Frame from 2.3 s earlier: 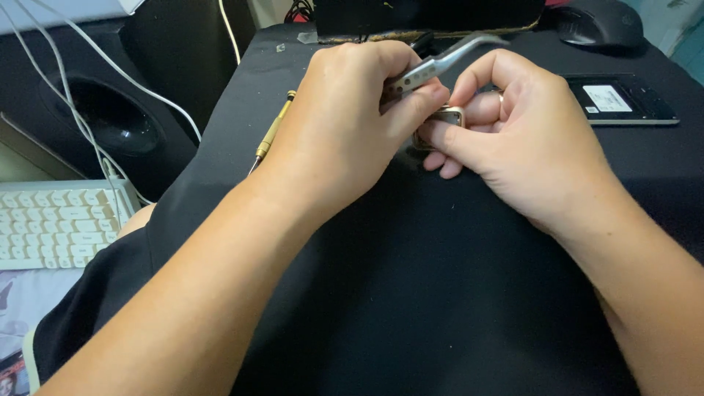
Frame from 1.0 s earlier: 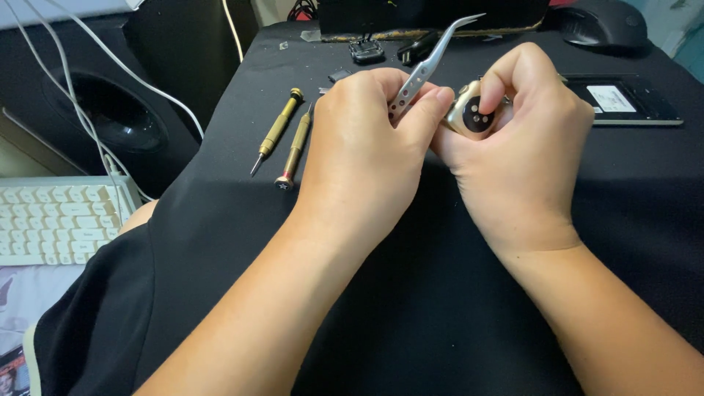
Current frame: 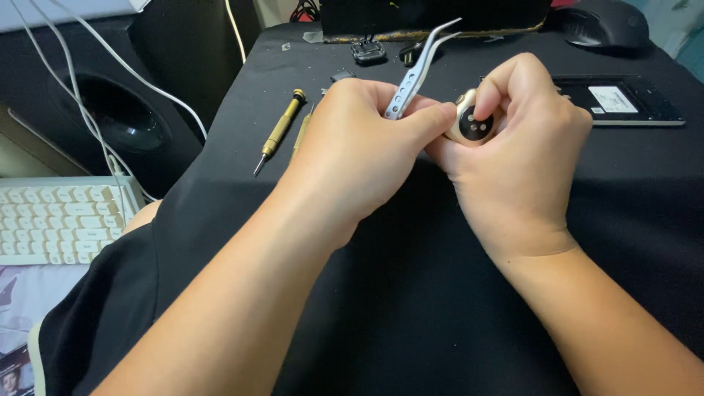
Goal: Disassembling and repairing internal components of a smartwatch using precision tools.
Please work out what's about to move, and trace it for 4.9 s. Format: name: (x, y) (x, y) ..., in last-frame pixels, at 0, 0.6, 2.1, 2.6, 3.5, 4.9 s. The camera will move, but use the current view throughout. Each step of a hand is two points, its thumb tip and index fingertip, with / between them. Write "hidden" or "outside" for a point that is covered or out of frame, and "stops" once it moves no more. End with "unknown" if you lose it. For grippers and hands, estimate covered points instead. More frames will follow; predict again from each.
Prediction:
gold smartwatch casing: (471, 119) (470, 123) (460, 112) (455, 105) (443, 120) (470, 81)
curved metal tweezers: (416, 73) (420, 81) (417, 69) (404, 51) (444, 81) (415, 49)
left hand: (446, 110)/(444, 136) (444, 119)/(449, 136) (449, 118)/(402, 126) (440, 91)/(441, 111) (418, 109)/(405, 115) (454, 86)/(450, 102)
right hand: (422, 125)/(482, 114) (416, 134)/(477, 117) (399, 148)/(477, 87) (438, 122)/(436, 105) (426, 139)/(425, 130) (455, 96)/(473, 65)

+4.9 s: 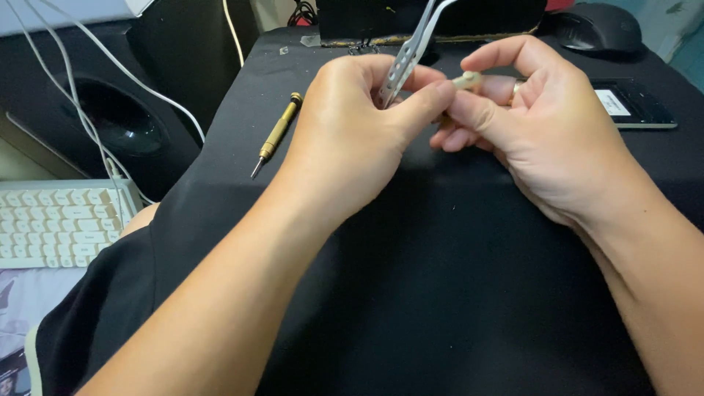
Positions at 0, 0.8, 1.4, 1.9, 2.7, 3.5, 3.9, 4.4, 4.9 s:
gold smartwatch casing: (464, 84) (455, 71) (472, 68) (489, 66) (468, 73) (456, 103) (469, 113) (473, 112) (468, 116)
curved metal tweezers: (409, 53) (428, 44) (264, 104) (231, 140) stops
brass screwdriver with red band: hidden (299, 145) (299, 145) (306, 140) (295, 146) (266, 82) (281, 66) (287, 63) (305, 75)
left hand: (448, 89)/(445, 104) (470, 76)/(471, 97) (228, 139)/(256, 87) (297, 168)/(283, 191) (275, 172)/(293, 152) (247, 11)/(218, 32) (287, 75)/outside (304, 75)/(247, 4) (323, 85)/(266, 20)
right hand: (450, 99)/(467, 68) (442, 112)/(465, 73) (499, 49)/(489, 71) (523, 53)/(484, 66) (502, 60)/(455, 59) (489, 112)/(433, 99) (503, 116)/(454, 105) (511, 107)/(461, 109) (504, 112)/(471, 113)

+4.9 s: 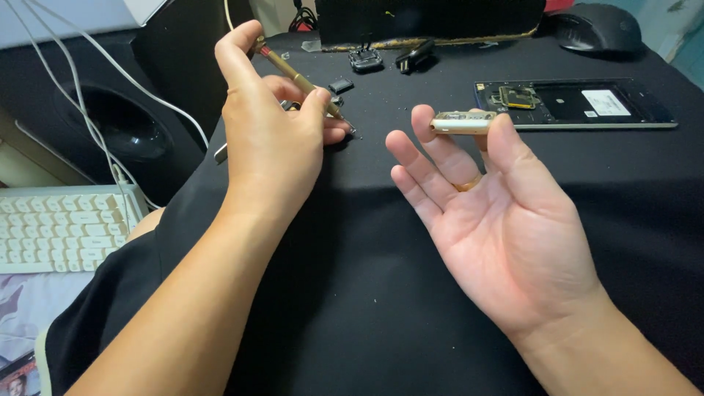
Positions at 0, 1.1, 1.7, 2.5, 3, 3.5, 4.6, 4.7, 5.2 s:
brass screwdriver with red band: (303, 84) (298, 77) (301, 78) (305, 82) (334, 61) (332, 70) (306, 100) stops
left hand: (320, 92)/(264, 31) (308, 86)/(259, 16) (312, 88)/(266, 22) (311, 93)/(275, 27) (344, 63)/(311, 24) (339, 61)/(298, 26) (308, 107)/(276, 56) (306, 112)/(275, 61) (305, 118)/(279, 58)
right hand: (498, 118)/(466, 120) (495, 121)/(462, 125) (495, 122)/(462, 126) (496, 121)/(465, 127) (497, 121)/(467, 128) (495, 120)/(459, 127) (493, 122)/(460, 128) (492, 124)/(452, 124) (493, 122)/(454, 123)

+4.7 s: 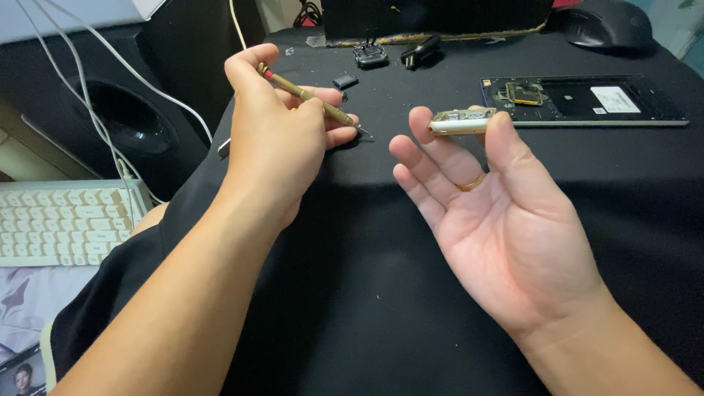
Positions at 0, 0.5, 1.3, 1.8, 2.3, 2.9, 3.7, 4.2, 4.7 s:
brass screwdriver with red band: (309, 98) (309, 97) (308, 97) (306, 98) (315, 73) (397, 81) (389, 90) (382, 98) (397, 98)
left hand: (310, 107)/(279, 55) (308, 113)/(283, 52) (304, 112)/(284, 52) (301, 107)/(274, 52) (322, 66)/(265, 37) (411, 88)/(370, 26) (412, 95)/(389, 50) (389, 90)/(368, 46) (378, 84)/(363, 44)
right hand: (498, 119)/(457, 120) (500, 117)/(460, 118) (501, 118)/(464, 121) (496, 116)/(469, 123) (488, 119)/(441, 121) (494, 117)/(419, 102) (486, 116)/(431, 104) (477, 123)/(428, 111) (480, 126)/(442, 118)

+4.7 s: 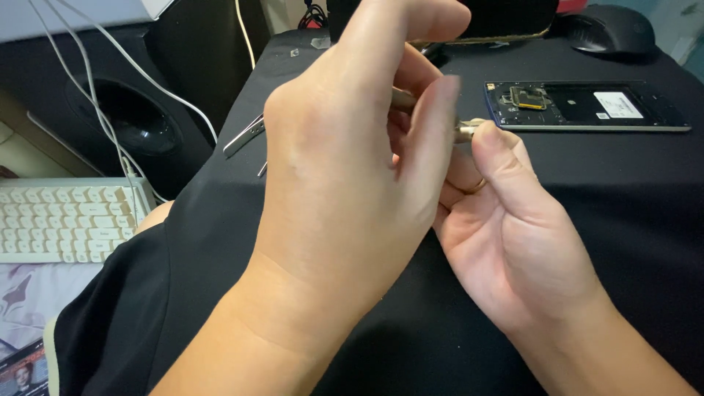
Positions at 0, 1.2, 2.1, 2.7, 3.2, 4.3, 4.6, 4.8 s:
gold smartwatch casing: (465, 132) (451, 138) (466, 154) (509, 143) (514, 146) (502, 157) (496, 151) (470, 165)
brass screwdriver with red band: (404, 100) (330, 78) (354, 68) (340, 112) (339, 120) (327, 122) (320, 115) (323, 115)
left hand: (385, 86)/(371, 46) (322, 52)/(320, 18) (349, 58)/(345, 20) (312, 103)/(304, 50) (325, 107)/(307, 61) (313, 103)/(297, 53) (308, 100)/(286, 53) (303, 101)/(287, 63)
right hand: (484, 129)/(447, 120) (485, 137)/(471, 138) (476, 141)/(477, 128) (426, 139)/(420, 113) (433, 136)/(438, 130) (436, 152)/(437, 128) (532, 124)/(484, 99) (470, 156)/(437, 107)

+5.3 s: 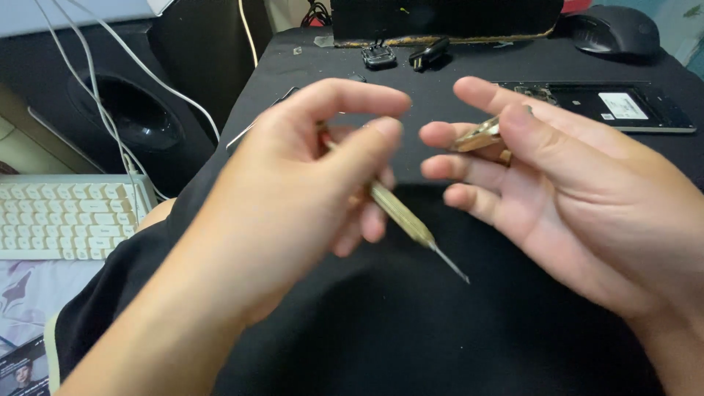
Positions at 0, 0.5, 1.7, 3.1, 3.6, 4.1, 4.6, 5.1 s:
gold smartwatch casing: (482, 134) (466, 132) (463, 134) (466, 135) (469, 139) (467, 141) (460, 141) (468, 141)
brass screwdriver with red band: (389, 204) (417, 222) (391, 99) (398, 102) (419, 112) (407, 119) (397, 126) (408, 122)
left hand: (394, 129)/(411, 110) (447, 140)/(448, 149) (454, 57)/(429, 38) (448, 72)/(430, 57) (417, 82)/(402, 69) (413, 86)/(403, 74) (419, 90)/(412, 81) (408, 90)/(404, 85)
right hand: (507, 108)/(458, 89) (479, 109)/(448, 113) (500, 116)/(472, 125) (502, 115)/(462, 115) (496, 118)/(437, 121) (492, 125)/(459, 131) (494, 125)/(465, 127) (493, 124)/(458, 124)

